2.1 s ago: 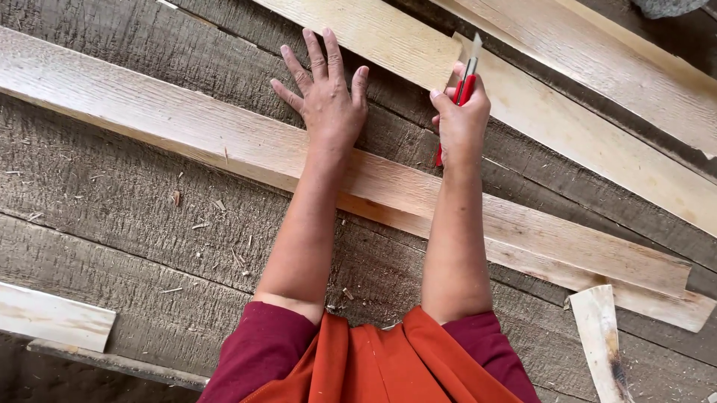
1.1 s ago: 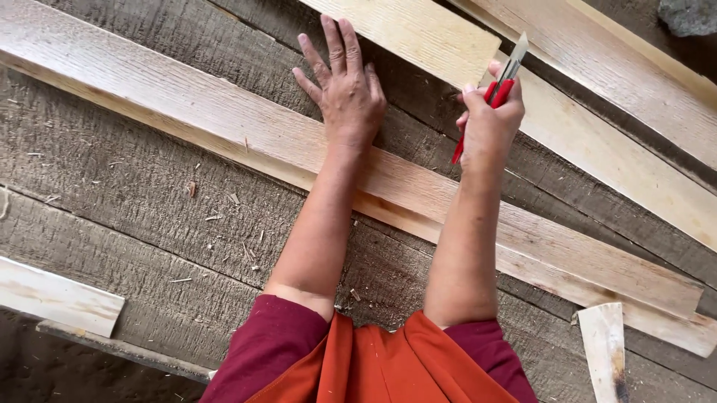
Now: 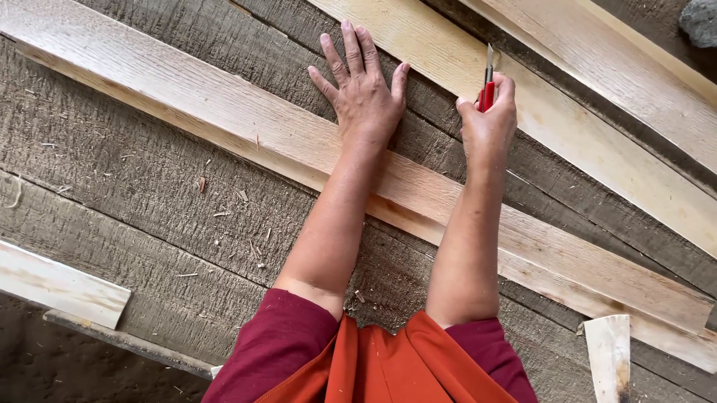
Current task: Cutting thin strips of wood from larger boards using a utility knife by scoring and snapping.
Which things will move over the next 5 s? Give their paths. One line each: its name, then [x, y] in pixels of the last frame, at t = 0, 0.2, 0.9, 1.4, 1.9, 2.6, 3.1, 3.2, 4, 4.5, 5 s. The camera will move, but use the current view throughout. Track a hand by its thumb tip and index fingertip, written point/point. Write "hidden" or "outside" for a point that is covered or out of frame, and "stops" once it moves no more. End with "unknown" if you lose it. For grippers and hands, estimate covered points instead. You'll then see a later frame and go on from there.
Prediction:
red utility knife: [487, 94] [489, 93] [490, 92] [487, 92] [530, 122] [443, 194] [446, 209] [452, 209] [485, 178] [483, 178] [500, 148]
long yellowish veneer strip: [403, 31] [406, 32] [417, 37] [417, 33] [420, 26] [420, 26] [420, 26] [420, 26] outside outside outside
left hand: [406, 65]/[358, 31] [408, 63]/[360, 29] [411, 65]/[365, 27] [412, 63]/[364, 26] [411, 62]/[363, 22] [413, 179]/[413, 146] [406, 180]/[419, 146] [409, 173]/[425, 139] [479, 113]/[489, 88] [480, 116]/[485, 93] [465, 123]/[484, 93]
right hand: [463, 102]/[486, 80] [464, 100]/[489, 77] [466, 97]/[493, 77] [468, 99]/[492, 75] [511, 123]/[520, 105] [440, 179]/[445, 170] [449, 197]/[457, 188] [454, 199]/[466, 189] [498, 166]/[505, 154] [494, 163]/[503, 150] [503, 140]/[513, 124]

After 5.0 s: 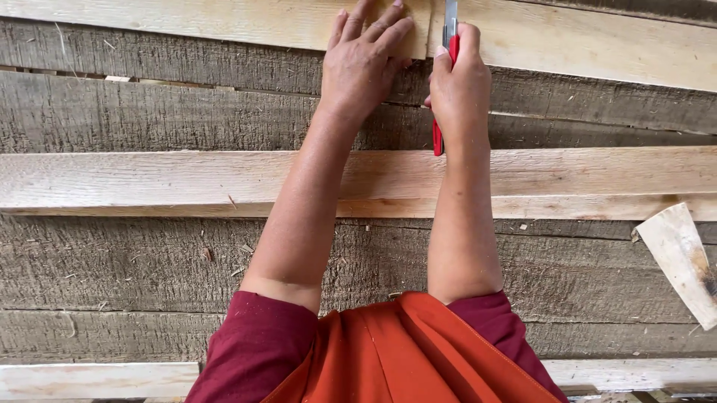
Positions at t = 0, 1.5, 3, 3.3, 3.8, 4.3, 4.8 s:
red utility knife: [447, 65] [423, 102] [426, 119] [426, 91] [425, 88] [437, 99] [429, 164]
long yellowish veneer strip: [213, 20] outside [206, 23] [211, 18] [209, 18] stops
right hand: [446, 56]/[448, 33] [420, 27]/[433, 19] [420, 81]/[432, 79] [423, 37]/[431, 34] [424, 36]/[432, 34] [424, 30]/[430, 35] [413, 84]/[424, 81]

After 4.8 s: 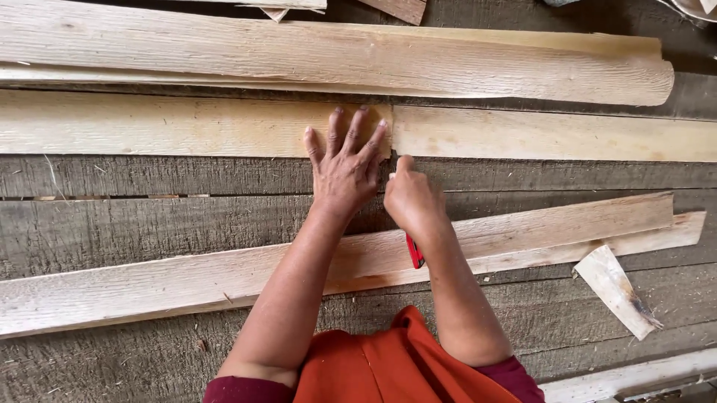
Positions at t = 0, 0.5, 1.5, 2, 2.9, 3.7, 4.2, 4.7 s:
red utility knife: [413, 244] [407, 180] [415, 204] [404, 194] hidden hidden [460, 174] [418, 167]
long pale cream veneer strip: [560, 135] [560, 135] [560, 135] [560, 135] [560, 135] [560, 135] [560, 135] [544, 153]
left hand: [376, 156]/[381, 126] [377, 159]/[384, 128] [375, 160]/[385, 129] [380, 169]/[388, 135] [382, 158]/[386, 135] [387, 172]/[394, 143] [391, 176]/[400, 148] [371, 175]/[387, 139]
right hand: [394, 177]/[401, 172] [404, 142]/[408, 141] [384, 138]/[404, 142] [400, 161]/[406, 158] [402, 179]/[404, 171] [430, 184]/[447, 154] [444, 161]/[454, 135] [413, 171]/[419, 161]

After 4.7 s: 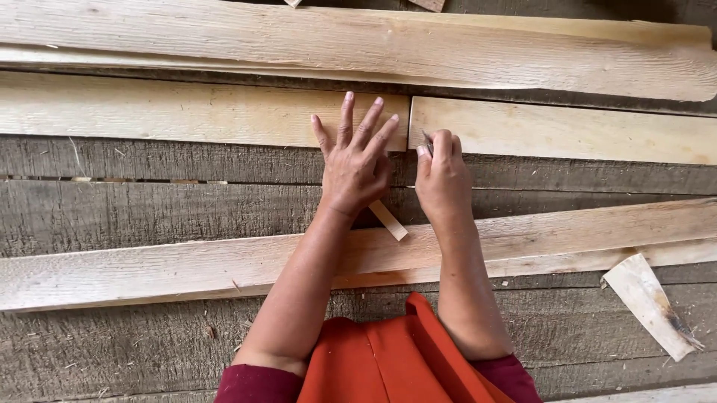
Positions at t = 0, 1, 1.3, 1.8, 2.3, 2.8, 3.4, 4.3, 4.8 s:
red utility knife: [429, 146] [427, 162] [484, 147] [486, 143] [466, 235] [407, 304] [421, 279] [460, 214] [502, 174]
long yellowish veneer strip: [204, 112] [213, 113] [247, 118] [259, 123] [344, 120] stops
long pale cream veneer strip: [566, 131] [531, 133] [563, 118] [581, 127] [570, 125] stops
long pinkish veneer strip: [375, 250] [375, 250] [375, 250] [375, 250] [375, 250] [375, 250] [375, 250] [375, 250] [485, 169]
narrow wooden guide slat: hidden hidden hidden hidden hidden outside [396, 361] [476, 275] [476, 275]
left hand: [381, 153]/[398, 115] [285, 130]/[221, 106] [423, 161]/[415, 115] [417, 154]/[414, 118] [365, 244]/[369, 214] [353, 310]/[338, 275] [338, 286]/[339, 268] [340, 224]/[339, 219] [353, 217]/[340, 198]
right hand: [424, 149]/[431, 139] [411, 159]/[425, 135] [462, 156]/[488, 128] [462, 156]/[487, 130] [456, 205]/[452, 197] [399, 320]/[402, 294] [424, 289]/[426, 278] [459, 219]/[455, 197] [492, 165]/[492, 159]

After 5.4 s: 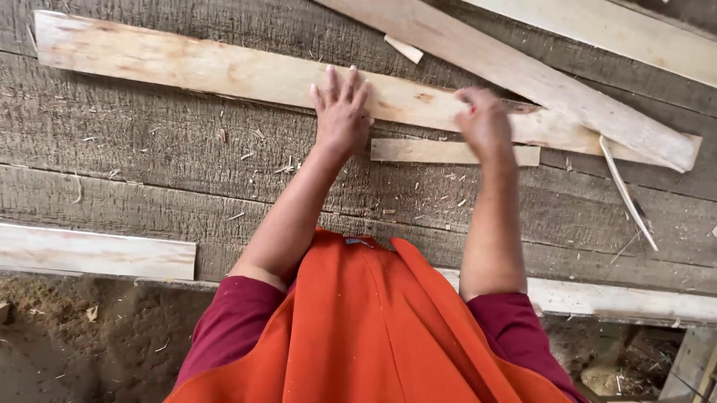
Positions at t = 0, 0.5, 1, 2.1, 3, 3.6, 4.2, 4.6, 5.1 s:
red utility knife: [470, 109] [468, 99] [458, 80] [457, 137] [421, 181] [428, 200] [410, 208] [416, 203] [400, 199]
long pinkish veneer strip: [493, 60] [493, 60] [453, 63] [358, 134] [421, 199] [434, 199] [434, 209] [438, 216] [456, 209]
narrow wooden guide slat: [454, 152] [454, 152] [454, 152] [454, 152] [454, 152] [454, 152] [430, 175] [426, 180] [335, 174]
left hand: [361, 113]/[365, 79] [367, 124]/[371, 81] [397, 138]/[411, 104] [338, 139]/[344, 122] [350, 197]/[350, 168] [358, 195]/[367, 167] [341, 152]/[356, 129] [360, 159]/[361, 160] [327, 154]/[324, 153]
right hand: [461, 119]/[459, 93] [463, 98]/[468, 73] [456, 99]/[466, 52] [432, 146]/[436, 126] [414, 198]/[417, 181] [423, 198]/[419, 183] [391, 213]/[399, 184] [405, 199]/[399, 197] [374, 212]/[383, 183]

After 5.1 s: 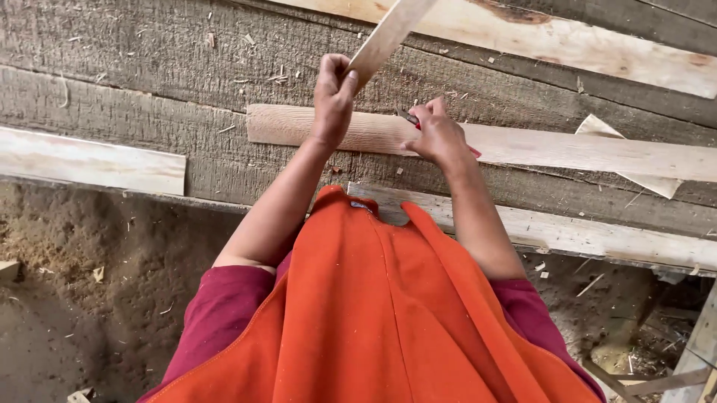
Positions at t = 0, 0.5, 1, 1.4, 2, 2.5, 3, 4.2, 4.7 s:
red utility knife: [431, 131] [477, 134] [452, 117] [472, 130] [388, 127] [387, 126] [385, 130] [388, 111] [387, 109]
long pinkish veneer strip: [493, 143] [526, 131] [533, 127] [539, 136] [524, 118] stops
narrow wooden guide slat: [392, 30] [342, 41] [335, 43] [359, 53] [386, 72] [381, 71] [381, 70] stops
left hand: [355, 74]/[352, 72] [341, 85]/[333, 80] [329, 87]/[323, 80] [355, 111]/[345, 99] [350, 101]/[363, 72] [378, 106]/[382, 67] [377, 108]/[382, 71] [366, 102]/[381, 68] [361, 99]/[381, 68]
right hand: [403, 145]/[413, 113] [429, 113]/[459, 115] [443, 124]/[445, 65] [455, 117]/[464, 105] [383, 139]/[387, 121] [384, 137]/[388, 120] [372, 135]/[387, 117] [388, 100]/[397, 95] [386, 95]/[395, 96]

